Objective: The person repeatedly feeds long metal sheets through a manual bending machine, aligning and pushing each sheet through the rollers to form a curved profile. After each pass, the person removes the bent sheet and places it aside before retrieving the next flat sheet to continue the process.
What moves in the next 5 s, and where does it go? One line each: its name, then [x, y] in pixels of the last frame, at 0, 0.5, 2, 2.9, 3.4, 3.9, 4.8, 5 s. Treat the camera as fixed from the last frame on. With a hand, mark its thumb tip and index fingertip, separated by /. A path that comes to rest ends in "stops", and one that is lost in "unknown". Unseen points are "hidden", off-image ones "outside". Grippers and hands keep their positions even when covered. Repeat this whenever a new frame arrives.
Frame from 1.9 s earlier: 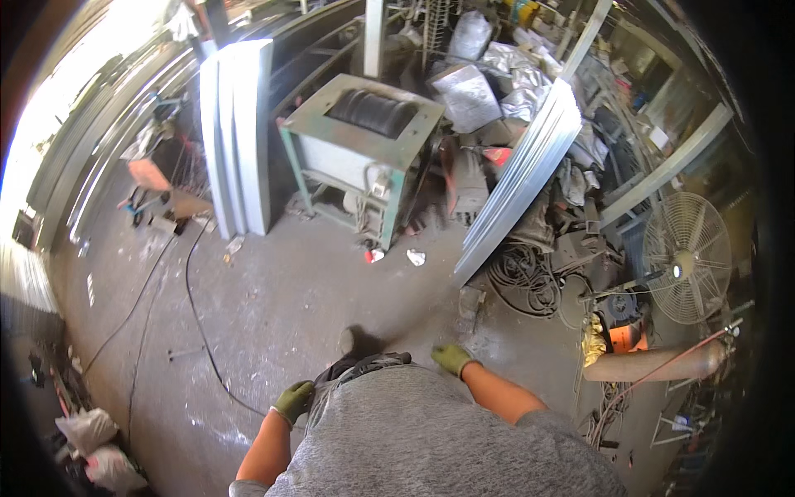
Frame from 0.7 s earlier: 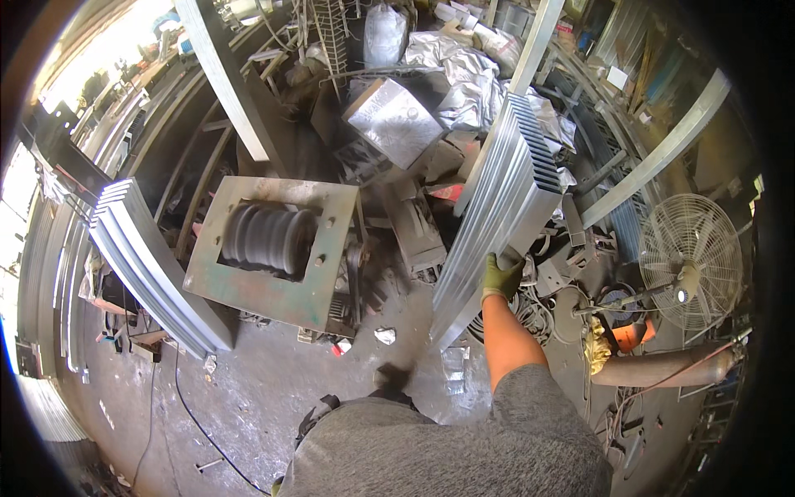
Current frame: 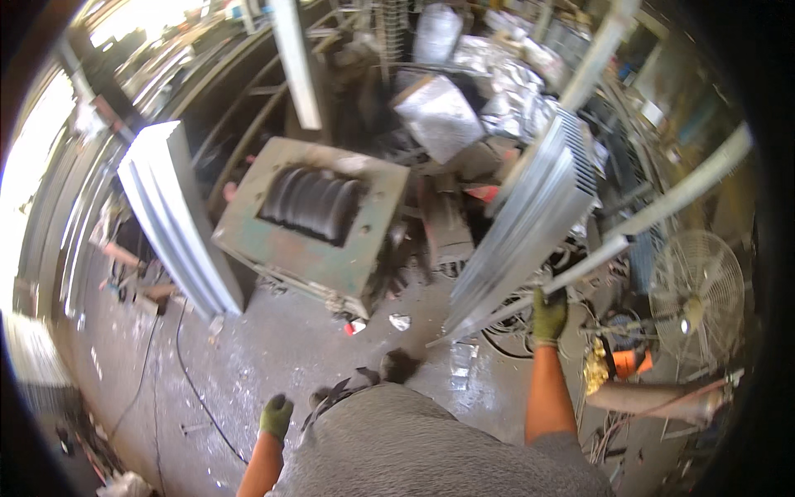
long silver metal strip: [537, 297] [346, 337] [284, 288] [278, 324] [274, 347] [290, 284] [348, 159] [358, 141]
left hand: [290, 401]/[282, 394] [279, 413]/[259, 380] [244, 438]/[242, 432] [243, 472]/[242, 461] [241, 483]/[241, 473] [249, 439]/[246, 433] [314, 242]/[307, 246] [326, 220]/[319, 222]
right hand: [535, 288]/[551, 277] [424, 290]/[426, 274] [309, 236]/[317, 254] [287, 287]/[296, 297] [273, 322]/[284, 327] [307, 231]/[321, 260] [433, 369]/[431, 378] [429, 375]/[424, 385]

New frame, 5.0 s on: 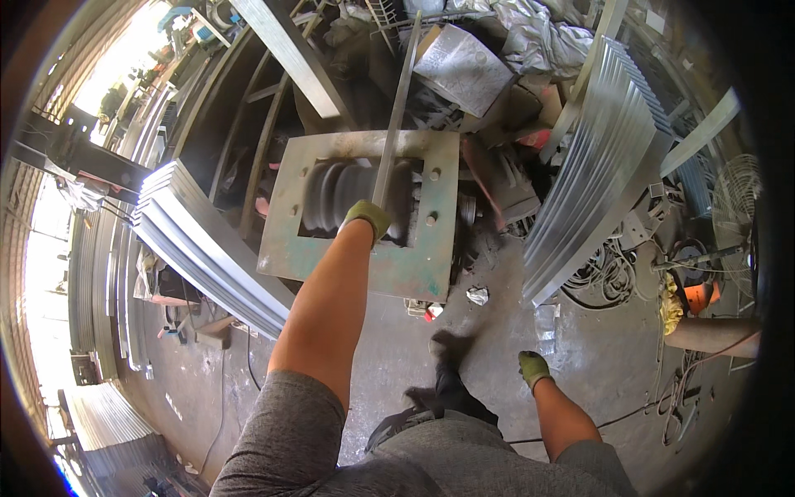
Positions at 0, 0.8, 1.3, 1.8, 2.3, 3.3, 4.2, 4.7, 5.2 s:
long silver metal strip: [395, 122] [388, 233] [397, 325] [373, 303] [360, 282] [366, 324] [371, 365] [374, 362] [363, 281]
left hand: [384, 220]/[375, 223] [369, 409]/[364, 405] [370, 489]/[365, 481] [369, 465]/[368, 454] [345, 397]/[353, 407] [354, 426]/[359, 432] [352, 478]/[357, 484] [348, 482]/[353, 484] [350, 399]/[351, 402]
right hand: [521, 354]/[517, 365] [421, 323]/[419, 323] [377, 393]/[399, 363] [344, 328]/[346, 303] [340, 240]/[344, 217] [349, 292]/[348, 272] [346, 387]/[345, 370] [340, 398]/[341, 376] [343, 264]/[346, 237]

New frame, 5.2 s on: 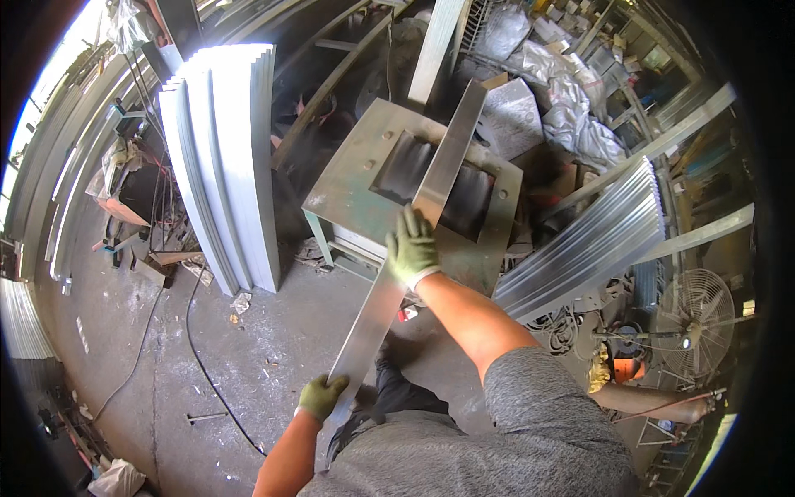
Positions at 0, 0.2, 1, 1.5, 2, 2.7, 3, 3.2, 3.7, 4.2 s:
long silver metal strip: [405, 258] [429, 212] [453, 161] [460, 150] [449, 177] [447, 196] [437, 221] [422, 250] [378, 311] [399, 270]
left hand: [347, 378]/[336, 383] [378, 322]/[365, 328] [424, 235]/[407, 245] [432, 226]/[436, 215] [420, 271]/[418, 265] [412, 280]/[396, 290] [400, 313]/[385, 321] [385, 344]/[374, 348] [318, 431]/[315, 430] [342, 391]/[336, 391]
right hand: [391, 235]/[402, 212] [402, 227]/[411, 207] [434, 194]/[438, 185] [448, 165]/[452, 160] [433, 202]/[438, 192] [433, 181]/[442, 165] [422, 207]/[432, 189] [408, 237]/[420, 213] [339, 358]/[353, 331] [390, 330]/[412, 313]

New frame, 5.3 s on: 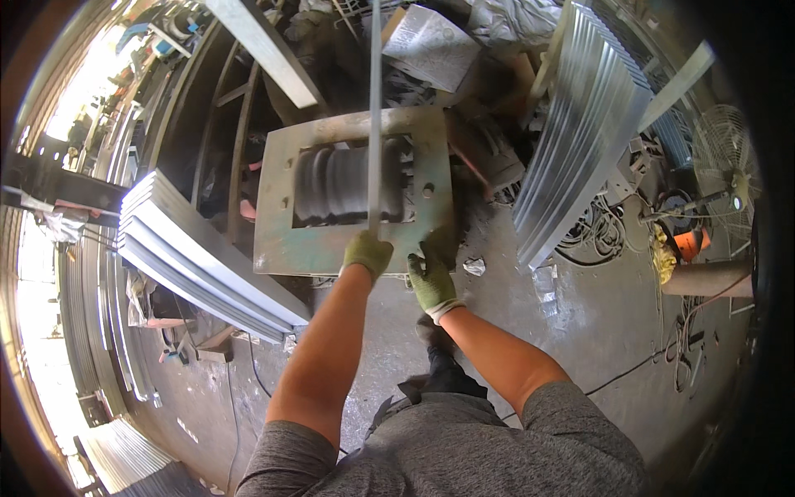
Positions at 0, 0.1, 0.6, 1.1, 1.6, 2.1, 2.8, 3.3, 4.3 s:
long silver metal strip: [375, 130] [373, 121] [378, 138] [385, 241] [391, 329] [396, 361] [366, 278] [369, 250] [381, 339]
left hand: [383, 243]/[373, 242] [383, 229]/[377, 233] [382, 268]/[374, 266] [395, 380]/[391, 370] [396, 448]/[391, 439] [394, 491]/[387, 479] [381, 411]/[374, 400] [372, 363]/[374, 376] [375, 449]/[385, 453]
right hand: [408, 258]/[418, 244] [409, 261]/[418, 244] [418, 254]/[423, 240] [361, 213]/[363, 186] [374, 335]/[376, 329] [380, 429]/[377, 418] [328, 255]/[347, 254] [334, 218]/[356, 218] [346, 356]/[363, 351]

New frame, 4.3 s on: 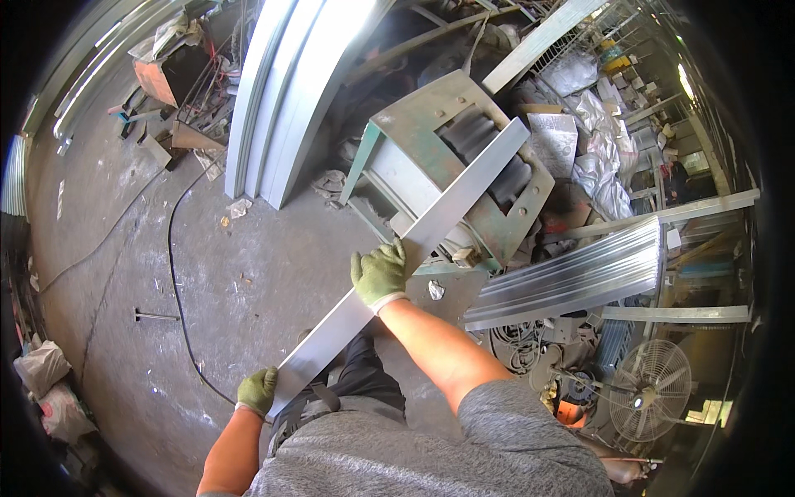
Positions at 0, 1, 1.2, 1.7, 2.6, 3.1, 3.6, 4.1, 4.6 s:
long silver metal strip: [391, 270] [394, 259] [423, 226] [500, 151] [504, 153] [509, 155] [491, 173] [454, 216] [379, 281]
left hand: [275, 370]/[272, 380] [272, 376]/[261, 378] [322, 328]/[301, 331] [439, 217]/[412, 224] [470, 198]/[445, 206] [490, 181]/[475, 195] [459, 211]/[446, 224] [398, 281]/[378, 286] [305, 361]/[290, 360]
right hand: [356, 255]/[366, 265] [346, 260]/[355, 268] [396, 206]/[402, 205] [450, 211]/[455, 199] [497, 155]/[501, 151] [512, 145]/[516, 144] [491, 167]/[496, 163] [444, 223]/[453, 212] [355, 309]/[363, 290]

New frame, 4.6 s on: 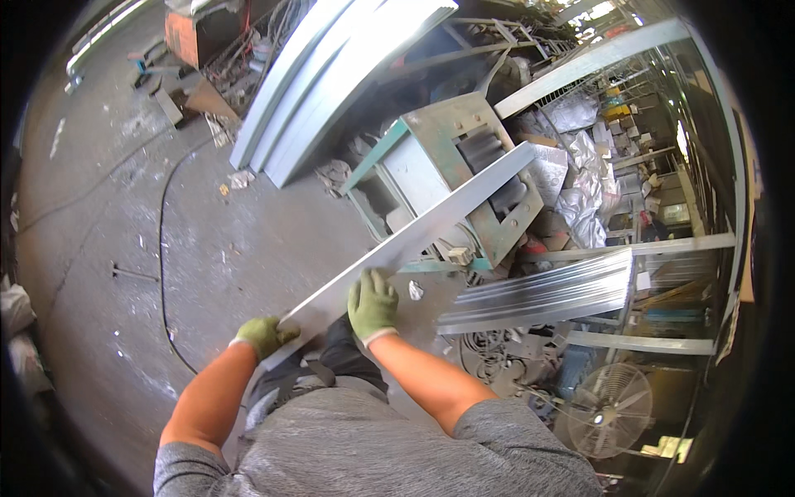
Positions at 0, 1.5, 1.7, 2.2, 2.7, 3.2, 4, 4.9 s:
long silver metal strip: [381, 263] [338, 157] [365, 237] [387, 254] [435, 229] [435, 237] [382, 266] [441, 226]
left hand: [298, 332]/[279, 331] [212, 233]/[164, 182] [181, 256]/[158, 188] [221, 336]/[215, 322] [333, 307]/[325, 303] [327, 320]/[322, 314] [250, 370]/[245, 360] [378, 269]/[356, 280]
right hand: [355, 286]/[365, 269] [433, 266]/[447, 253] [424, 270]/[432, 251] [421, 250]/[416, 235] [478, 202]/[473, 197] [477, 208]/[474, 205] [409, 255]/[398, 238] [464, 177]/[466, 179]

